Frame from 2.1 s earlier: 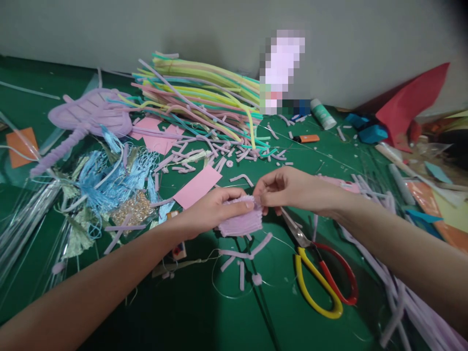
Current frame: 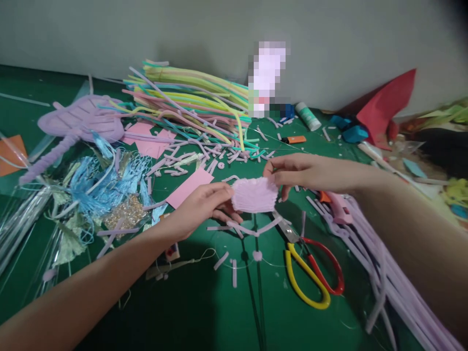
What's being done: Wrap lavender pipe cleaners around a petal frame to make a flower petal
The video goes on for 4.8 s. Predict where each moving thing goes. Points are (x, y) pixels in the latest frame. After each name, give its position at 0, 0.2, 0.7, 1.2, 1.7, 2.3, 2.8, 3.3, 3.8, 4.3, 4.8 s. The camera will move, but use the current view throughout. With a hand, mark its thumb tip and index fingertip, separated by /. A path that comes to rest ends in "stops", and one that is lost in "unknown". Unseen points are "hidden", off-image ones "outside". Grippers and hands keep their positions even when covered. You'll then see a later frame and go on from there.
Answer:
left hand: (238, 187)/(237, 202) (245, 199)/(238, 211) (242, 210)/(235, 211) (238, 217)/(240, 215) (237, 216)/(238, 213) (242, 219)/(249, 211) (241, 220)/(244, 216) (240, 218)/(246, 213) (244, 215)/(242, 219) (234, 212)/(234, 213) (235, 210)/(227, 211)
right hand: (263, 185)/(267, 187) (262, 187)/(255, 186) (258, 201)/(252, 195) (256, 205)/(252, 200) (255, 204)/(252, 198) (257, 203)/(253, 198) (254, 205)/(252, 198) (255, 203)/(250, 196) stops

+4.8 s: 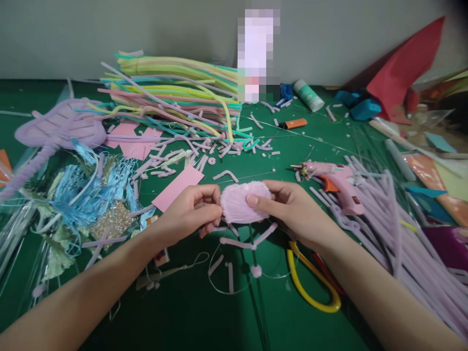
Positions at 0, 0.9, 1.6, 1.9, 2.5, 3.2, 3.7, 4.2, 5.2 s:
lavender pipe cleaner petal: (246, 202) (243, 206) (244, 205) (243, 206) (243, 207) (248, 209) (244, 213) (242, 218) (242, 220)
right hand: (245, 205)/(237, 193) (241, 211)/(236, 199) (242, 209)/(237, 198) (241, 211)/(239, 202) (241, 213)/(240, 204) (246, 213)/(242, 204) (240, 220)/(241, 211) (240, 223)/(241, 215) (238, 226)/(244, 219)

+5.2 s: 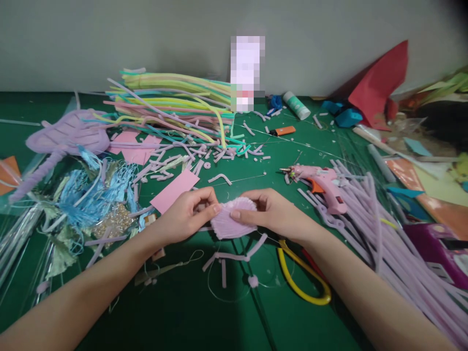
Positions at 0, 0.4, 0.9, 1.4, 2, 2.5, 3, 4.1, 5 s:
lavender pipe cleaner petal: (233, 218) (233, 222) (234, 222) (238, 216) (233, 196) (230, 199) (230, 194) (189, 200) (188, 197)
V-shaped lavender pipe cleaner piece: (246, 258) (246, 258) (246, 258) (246, 258) (246, 258) (246, 258) (246, 258) (188, 252) (189, 246)
left hand: (224, 206)/(211, 214) (218, 211)/(211, 220) (218, 215)/(211, 221) (220, 205)/(212, 218) (220, 193)/(210, 204) (229, 210)/(222, 202) (229, 215)/(222, 195) (207, 185)/(195, 189) (201, 184)/(192, 187)
right hand: (229, 223)/(235, 218) (231, 221)/(228, 211) (230, 225)/(228, 212) (238, 216)/(235, 205) (237, 209)/(234, 208) (229, 207)/(223, 203) (228, 217)/(223, 195) (235, 199)/(242, 217) (219, 283)/(225, 263)

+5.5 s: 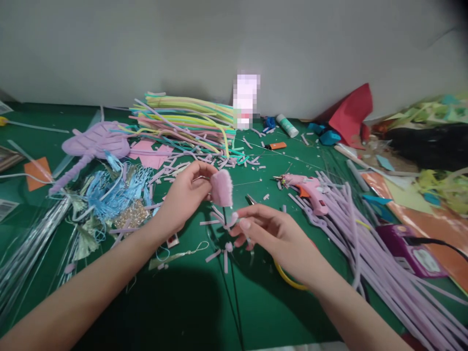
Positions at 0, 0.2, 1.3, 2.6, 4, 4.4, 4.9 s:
lavender pipe cleaner petal: (222, 188) (231, 191) (235, 209) stops
short straight lavender pipe cleaner piece: hidden hidden hidden hidden (263, 206) (247, 212) (237, 224)
V-shaped lavender pipe cleaner piece: (231, 222) (233, 229) (239, 235) stops
scissors with yellow and red handles: (282, 250) (282, 250) (282, 250) (282, 235) stops
left hand: (215, 184)/(216, 175) (218, 189)/(222, 178) (159, 171)/(160, 170) (186, 168)/(190, 167) (233, 198)/(227, 202) (239, 208)/(231, 218) (224, 217)/(217, 217)
right hand: (239, 218)/(232, 220) (253, 208)/(239, 219) (254, 223)/(251, 224) (272, 241)/(264, 234) (271, 200)/(264, 206) (257, 209)/(256, 213) (258, 221)/(256, 225)

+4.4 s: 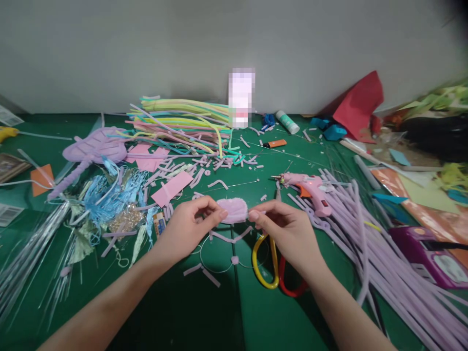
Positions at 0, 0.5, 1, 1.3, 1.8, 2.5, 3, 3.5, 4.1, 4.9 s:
short straight lavender pipe cleaner piece: (238, 215) (231, 227) (233, 227) (233, 226) (233, 226) (231, 220) (228, 221) (227, 220) (230, 222) (228, 225)
left hand: (228, 211)/(222, 221) (218, 220)/(211, 220) (222, 227)/(219, 226) (221, 225)/(220, 229) (217, 221)/(219, 222) (220, 218)/(218, 222) (220, 219)/(217, 206) (217, 217)/(216, 221) (227, 213)/(227, 216) (230, 221)/(233, 219)
right hand: (248, 212)/(249, 216) (252, 225)/(250, 228) (252, 224)/(248, 229) (250, 223)/(247, 229) (252, 229)/(239, 226) (248, 225)/(233, 218) (240, 221)/(236, 221) (242, 222)/(231, 218) (236, 224)/(230, 209) (234, 223)/(232, 227)

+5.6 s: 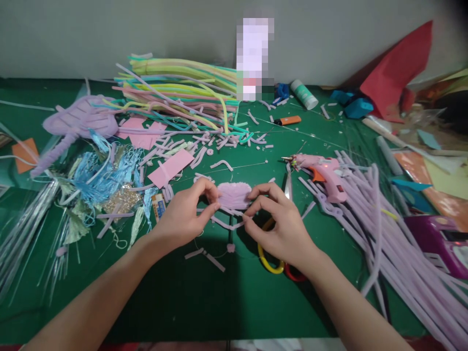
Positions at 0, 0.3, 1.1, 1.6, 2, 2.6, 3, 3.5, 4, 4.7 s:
left hand: (219, 203)/(216, 201) (217, 200)/(209, 201) (237, 210)/(222, 174) (243, 213)/(228, 179) (243, 211)/(234, 186) (245, 214)/(238, 190) (240, 212)/(234, 188) (237, 212)/(237, 186) (240, 215)/(238, 189) (239, 218)/(234, 191)
right hand: (247, 216)/(249, 218) (249, 212)/(253, 218) (247, 204)/(255, 192) (244, 196)/(243, 197) (242, 199)/(240, 202) (251, 192)/(251, 213) (236, 220)/(238, 206) (239, 214)/(239, 203) (236, 220)/(237, 203) (240, 200)/(236, 205)

